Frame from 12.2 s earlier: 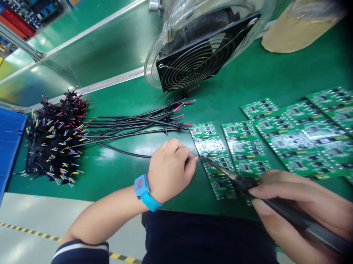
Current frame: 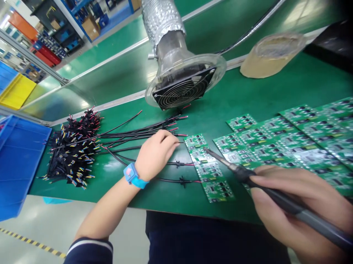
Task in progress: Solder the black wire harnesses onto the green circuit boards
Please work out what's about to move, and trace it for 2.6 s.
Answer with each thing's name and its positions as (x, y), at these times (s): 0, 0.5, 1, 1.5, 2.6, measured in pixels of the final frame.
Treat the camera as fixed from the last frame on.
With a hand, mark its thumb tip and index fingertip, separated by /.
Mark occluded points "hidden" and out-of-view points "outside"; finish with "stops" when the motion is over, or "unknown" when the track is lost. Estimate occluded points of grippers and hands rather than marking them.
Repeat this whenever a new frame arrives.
soldering iron: (273, 194) (252, 188) (240, 182) (236, 181) (233, 179)
black cable with red leads: (135, 148) (141, 139) stops
left hand: (179, 145)/(179, 144) (185, 150)/(182, 155) stops
right hand: (250, 184)/(249, 183) (226, 176)/(224, 171) (218, 170)/(215, 166) (217, 170)/(215, 166) (213, 168)/(211, 164)

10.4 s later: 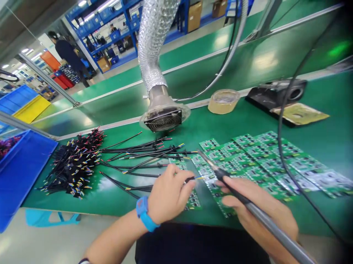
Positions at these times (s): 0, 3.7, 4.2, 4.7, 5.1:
soldering iron: (248, 205) hidden (240, 202) (271, 214) (267, 223)
thin black cable with red tip: (121, 142) (119, 127) (124, 131) stops
black cable with yellow and blue leads: (149, 188) hidden (189, 195) (145, 196) (151, 199)
left hand: (194, 184)/(196, 179) (96, 118)/(98, 119) (218, 213)/(217, 196) (188, 196)/(185, 195) (195, 202)/(190, 203)

